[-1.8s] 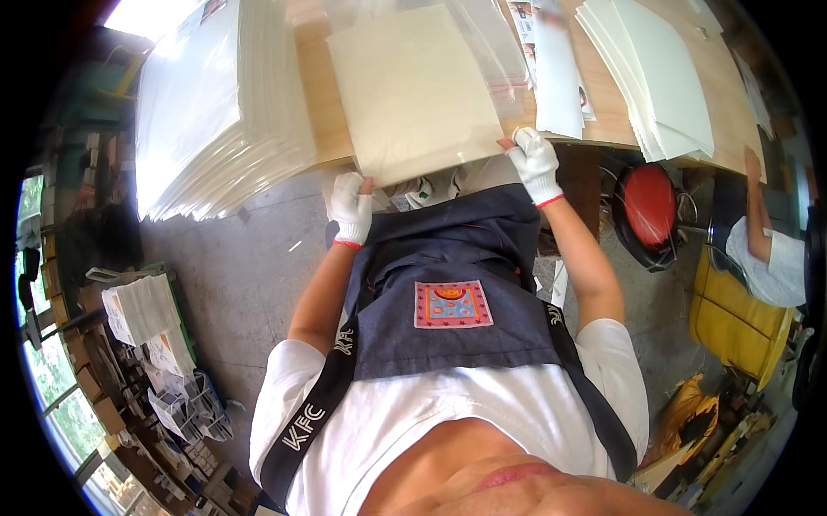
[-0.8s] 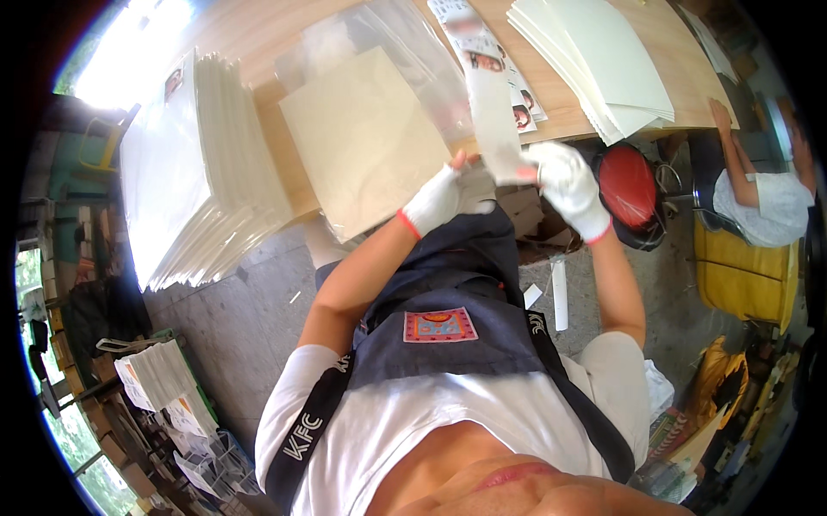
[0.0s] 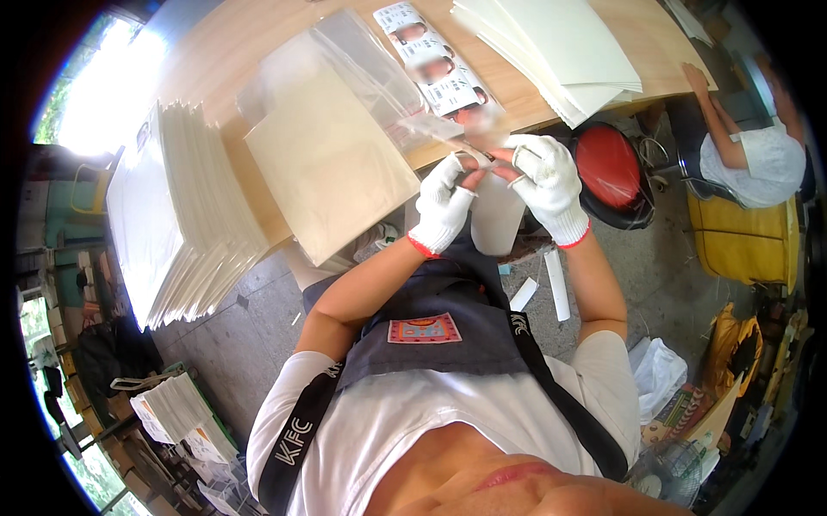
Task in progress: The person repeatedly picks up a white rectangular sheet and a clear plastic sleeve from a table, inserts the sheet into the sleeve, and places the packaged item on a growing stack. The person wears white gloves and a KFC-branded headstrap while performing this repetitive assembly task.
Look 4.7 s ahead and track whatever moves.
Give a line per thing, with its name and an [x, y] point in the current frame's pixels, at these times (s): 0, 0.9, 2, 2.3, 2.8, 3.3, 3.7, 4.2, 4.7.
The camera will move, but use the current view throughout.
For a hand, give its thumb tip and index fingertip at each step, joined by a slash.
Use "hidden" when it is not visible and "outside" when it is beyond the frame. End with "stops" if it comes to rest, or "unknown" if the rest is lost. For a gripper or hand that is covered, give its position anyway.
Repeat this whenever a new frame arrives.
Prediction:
white sheet in clear sleeve: [331, 165] [331, 165] [331, 165] [331, 165] [331, 163] [206, 178] [141, 228] stops
portrait label sticker: [483, 135] [638, 61] [331, 105] [331, 104] [312, 104] [199, 86] [135, 149] [140, 141] [140, 141]
left hand: [482, 176]/[477, 165] [493, 189]/[499, 171] [320, 120]/[303, 108] [321, 124]/[303, 109] [318, 256]/[309, 252] [192, 294]/[184, 289] [150, 320]/[136, 309] [283, 305]/[277, 296] [329, 219]/[326, 202]
right hand: [503, 172]/[501, 152] [649, 45]/[647, 47] [361, 93]/[343, 90] [360, 96]/[359, 91] [434, 177]/[453, 175] [342, 172]/[343, 182] [194, 220]/[218, 226] [541, 104]/[535, 99] [592, 74]/[581, 73]

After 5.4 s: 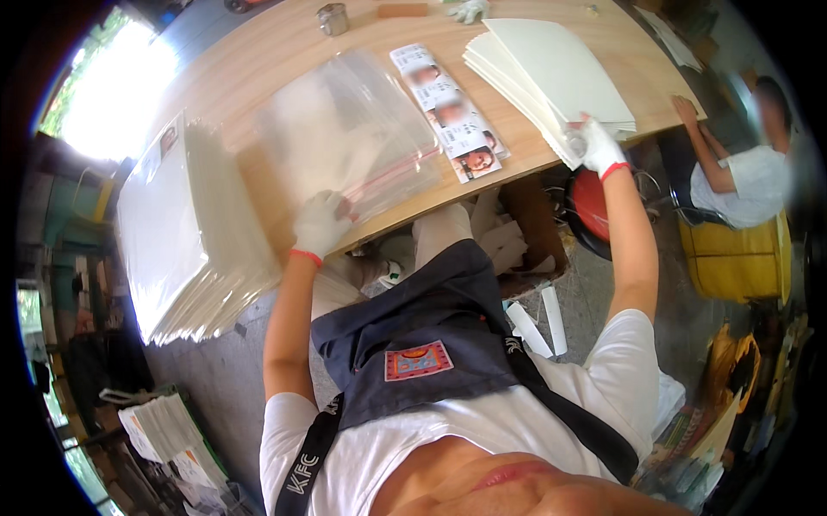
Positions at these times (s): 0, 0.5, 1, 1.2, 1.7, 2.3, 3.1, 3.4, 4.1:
white rectangular sheet: [562, 75] [561, 61] [465, 213] [453, 197] [430, 201] [409, 212] [350, 158] [351, 164] [347, 170]
clear plastic sleeve: [349, 139] [349, 139] [340, 134] [338, 132] [329, 132] [357, 156] [347, 160] [349, 166] [346, 171]
left hand: [342, 216]/[341, 201] [335, 192]/[336, 186] [334, 191]/[340, 176] [321, 188]/[327, 171] [330, 194]/[318, 182] [412, 216]/[412, 207] [351, 264]/[358, 262] [347, 269]/[355, 268] [344, 270]/[341, 268]
right hand: [586, 112]/[574, 116] [610, 111]/[606, 104] [557, 233]/[541, 217] [537, 235]/[525, 219] [505, 250]/[492, 237] [466, 259]/[458, 256] [366, 263]/[368, 256] [398, 241]/[398, 241] [443, 206]/[441, 198]

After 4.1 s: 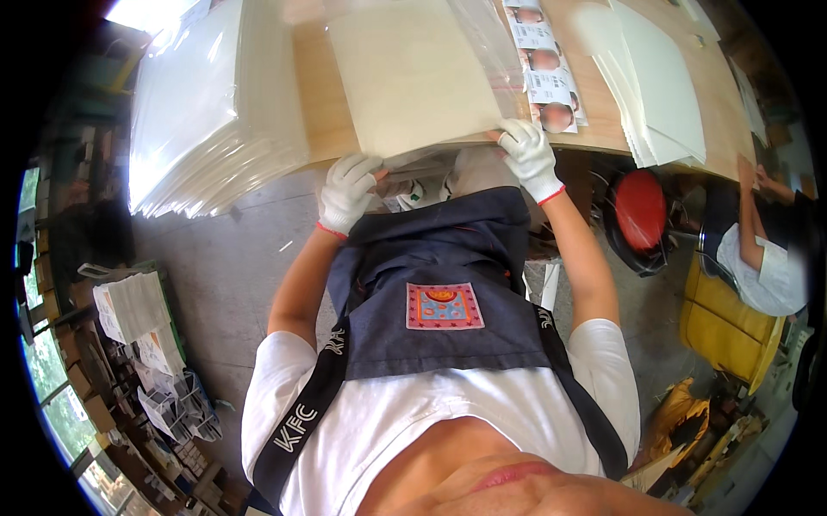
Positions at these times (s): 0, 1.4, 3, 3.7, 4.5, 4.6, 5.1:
left hand: [377, 177]/[375, 174] [520, 127]/[526, 129] [530, 104]/[533, 108] [531, 101]/[536, 105] [531, 99]/[535, 101] [529, 102]/[534, 103] [533, 106]/[536, 106]
right hand: [503, 146]/[505, 137] [575, 122]/[575, 129] [543, 105]/[548, 108] [552, 100]/[552, 103] [548, 100]/[551, 97] [546, 104]/[547, 100] [540, 105]/[541, 105]

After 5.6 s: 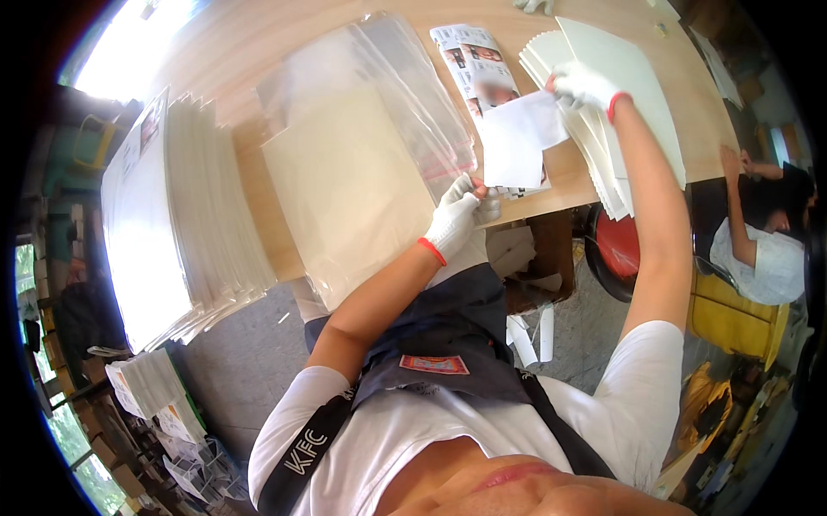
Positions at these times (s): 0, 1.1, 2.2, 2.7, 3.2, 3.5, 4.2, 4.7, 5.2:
white rectangular sheet: [346, 188] [346, 188] [345, 194] [119, 248] [136, 244] stops
clear plastic sleeve: [346, 188] [346, 188] [345, 194] [119, 248] [136, 244] stops
strip of portrait labels: [498, 114] [513, 99] stops
portrait label sticker: [532, 119] [361, 122] [339, 126] [110, 136] [134, 138] stops
white rectangular sheet: [633, 90] [633, 90] [633, 90] [633, 90] [633, 90] [633, 90] [646, 93] [466, 268] [450, 229]
clear plastic sleeve: hidden hidden hidden [367, 132] [367, 132] [367, 132] [367, 132] [352, 121] [335, 125]
left hand: [483, 187]/[481, 187] [350, 141]/[344, 126] [313, 273]/[306, 275] [118, 340]/[114, 327] [216, 342]/[208, 334] [340, 303]/[339, 290] [367, 193]/[359, 173] [328, 205]/[337, 183] [312, 203]/[319, 178]
right hand: [554, 87]/[548, 89] [399, 120]/[387, 116] [463, 230]/[459, 235] [206, 238]/[224, 246] [454, 198]/[446, 192] [628, 181]/[616, 175] [665, 138]/[660, 135] [584, 285]/[560, 268] [537, 281]/[523, 261]

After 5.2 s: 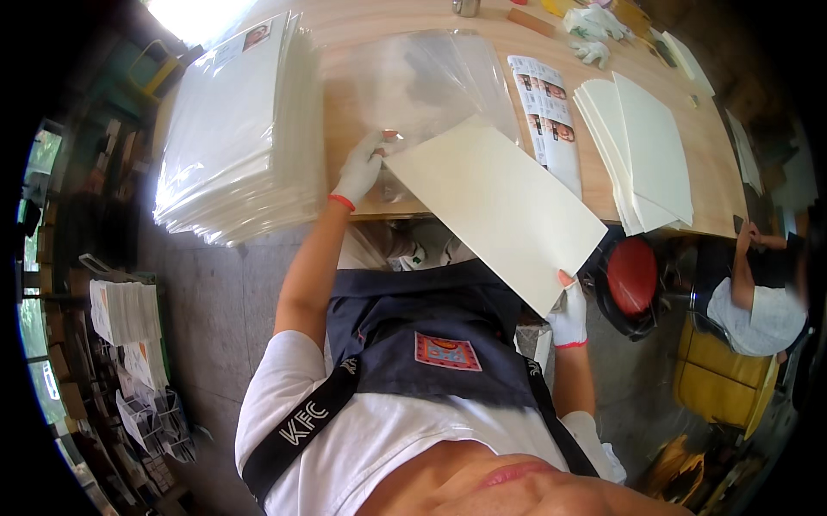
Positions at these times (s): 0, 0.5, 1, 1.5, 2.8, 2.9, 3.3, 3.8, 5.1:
strip of portrait labels: [558, 126] [558, 126] [558, 126] [558, 126] [558, 126] [558, 126] [559, 138] [553, 161] [558, 157]
white rectangular sheet: [498, 206] [477, 204] [460, 199] [436, 143] [439, 153] [431, 162] stops
clear plastic sleeve: [426, 97] [426, 95] [436, 132] [437, 143] [439, 153] [431, 162] stops
portrait label sticker: hidden hidden hidden hidden [561, 125] [561, 125] [563, 126] [560, 162] [581, 49]
left hand: [379, 159]/[393, 139] [424, 166]/[405, 148] [470, 249]/[475, 241] [413, 246]/[417, 241] [389, 238]/[385, 235] [375, 235]/[370, 237] [345, 213]/[338, 206] [522, 188]/[526, 191] [533, 168]/[541, 152]
right hand: [560, 272]/[549, 256] [527, 273]/[517, 268] [480, 268]/[473, 264] [444, 236]/[438, 237] [507, 219]/[512, 212] [498, 217]/[510, 218] [556, 193]/[573, 172] [546, 232]/[549, 221] [573, 31]/[580, 33]

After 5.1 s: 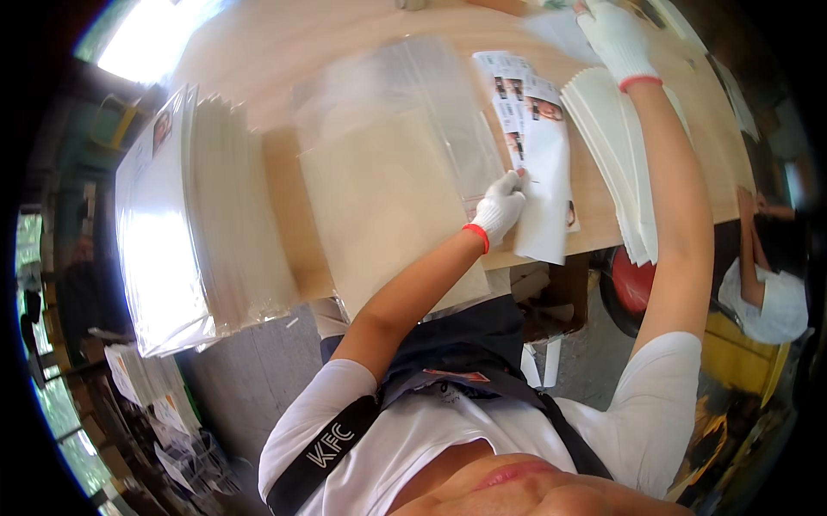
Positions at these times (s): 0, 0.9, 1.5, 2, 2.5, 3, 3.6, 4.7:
white rectangular sheet: [388, 213] [388, 213] [394, 223] [285, 233] [151, 254] [157, 242] stops
clear plastic sleeve: [388, 213] [388, 213] [394, 223] [285, 233] [151, 254] [157, 242] stops
portrait label sticker: [561, 34] [402, 144] [393, 143] [302, 99] [156, 138] [165, 125] stops
white rectangular sheet: [661, 146] [661, 146] [661, 146] [661, 146] [661, 146] [661, 146] [661, 146] [495, 261]
left hand: [518, 198]/[526, 174] [395, 170]/[372, 144] [352, 301]/[340, 294] [256, 359]/[243, 363] [138, 334]/[130, 317] [309, 327]/[304, 315] [374, 260]/[375, 243] [337, 215]/[343, 203]
right hand: [550, 17]/[559, 17] [441, 158]/[439, 151] [498, 277]/[510, 284] [429, 274]/[424, 281] [228, 265]/[245, 281] [660, 225]/[650, 217] [658, 198]/[642, 198] [574, 319]/[560, 299]

